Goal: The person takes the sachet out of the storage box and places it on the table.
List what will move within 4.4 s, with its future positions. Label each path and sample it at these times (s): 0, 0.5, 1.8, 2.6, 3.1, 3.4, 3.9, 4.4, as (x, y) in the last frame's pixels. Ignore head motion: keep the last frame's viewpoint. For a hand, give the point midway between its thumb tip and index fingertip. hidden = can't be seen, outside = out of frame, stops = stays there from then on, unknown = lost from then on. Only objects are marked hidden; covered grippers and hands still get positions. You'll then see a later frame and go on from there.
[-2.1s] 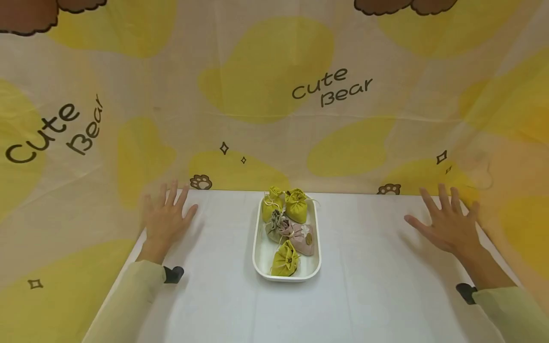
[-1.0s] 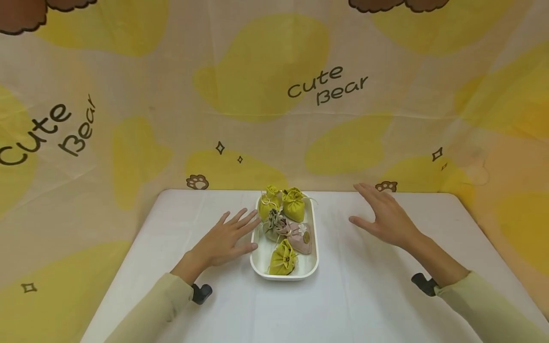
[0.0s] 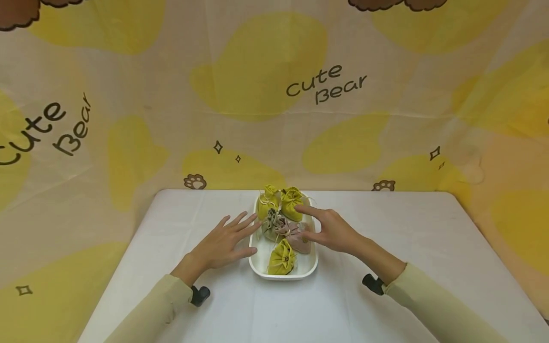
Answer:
pink drawstring sachet: (298, 238) (296, 236) (298, 235) (321, 212) (344, 219) (351, 225) (344, 227) (344, 227)
right hand: (293, 224) (279, 231) (295, 218) (321, 195) (344, 203) (352, 208) (355, 209) (334, 210)

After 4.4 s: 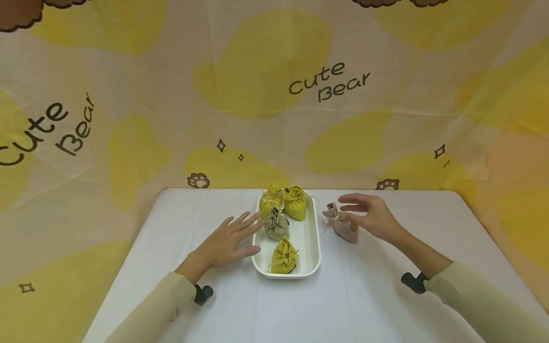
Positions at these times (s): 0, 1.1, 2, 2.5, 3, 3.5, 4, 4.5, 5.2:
yellow drawstring sachet: (285, 257) (285, 257) (283, 259) (287, 258) (301, 245) (326, 228) (342, 234) (342, 247) (341, 250)
right hand: (337, 210) (288, 248) (274, 253) (279, 247) (295, 231) (324, 213) (338, 218) (337, 229) (332, 230)

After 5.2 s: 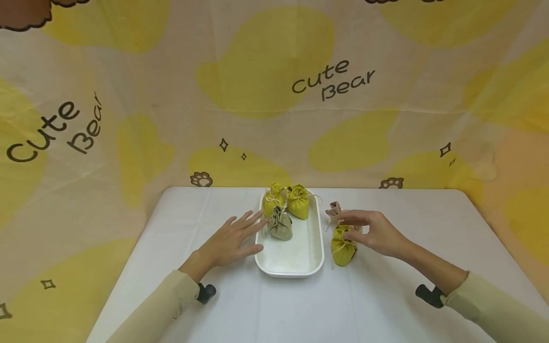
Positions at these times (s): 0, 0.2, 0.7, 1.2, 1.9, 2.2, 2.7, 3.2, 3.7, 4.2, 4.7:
grey-green drawstring sachet: (280, 225) (280, 225) (280, 225) (280, 225) (280, 225) (280, 225) (282, 224) (286, 225) (293, 216) (310, 201) (327, 188)
right hand: (336, 228) (332, 224) (311, 217) (286, 212) (274, 216) (273, 216) (274, 217) (280, 213) (291, 202) (310, 185) (329, 173)

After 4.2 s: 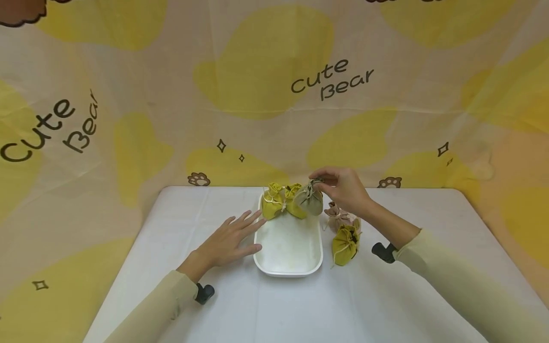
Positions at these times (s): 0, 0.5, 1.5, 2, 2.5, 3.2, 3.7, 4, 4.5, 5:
grey-green drawstring sachet: (310, 200) (326, 187) (334, 194) (334, 197) stops
right hand: (309, 185) (328, 172) (337, 180) (335, 186) (325, 183) (298, 184) (284, 183) (283, 186) (288, 186) (291, 189)

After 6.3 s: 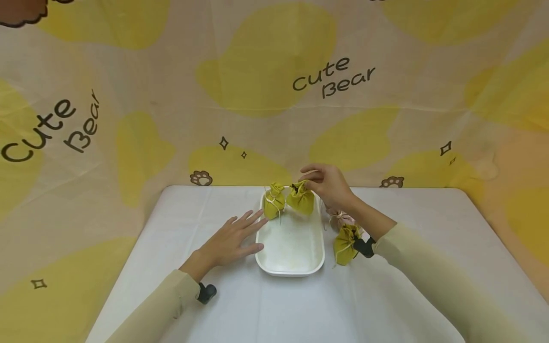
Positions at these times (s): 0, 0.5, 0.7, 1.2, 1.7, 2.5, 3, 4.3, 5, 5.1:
yellow drawstring sachet: (301, 199) (319, 191) (331, 188) (356, 185) (369, 185) (373, 195) (368, 205) stops
right hand: (299, 178) (319, 169) (334, 166) (364, 163) (376, 163) (379, 178) (366, 190) (305, 181) (282, 184) (281, 185)

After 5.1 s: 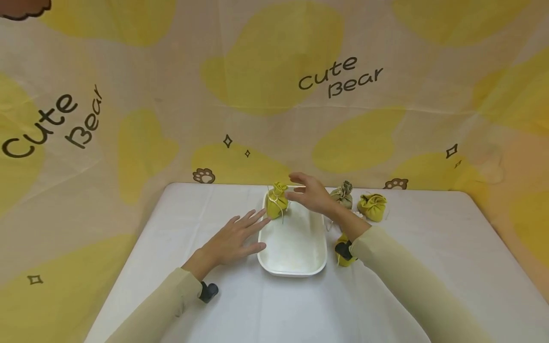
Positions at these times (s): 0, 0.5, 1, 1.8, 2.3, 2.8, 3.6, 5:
yellow drawstring sachet: (277, 202) (277, 202) (275, 202) (278, 207) (286, 200) (304, 190) (350, 195) (378, 235)
right hand: (284, 185) (276, 186) (271, 187) (275, 190) (283, 182) (303, 169) (353, 172) (377, 215)

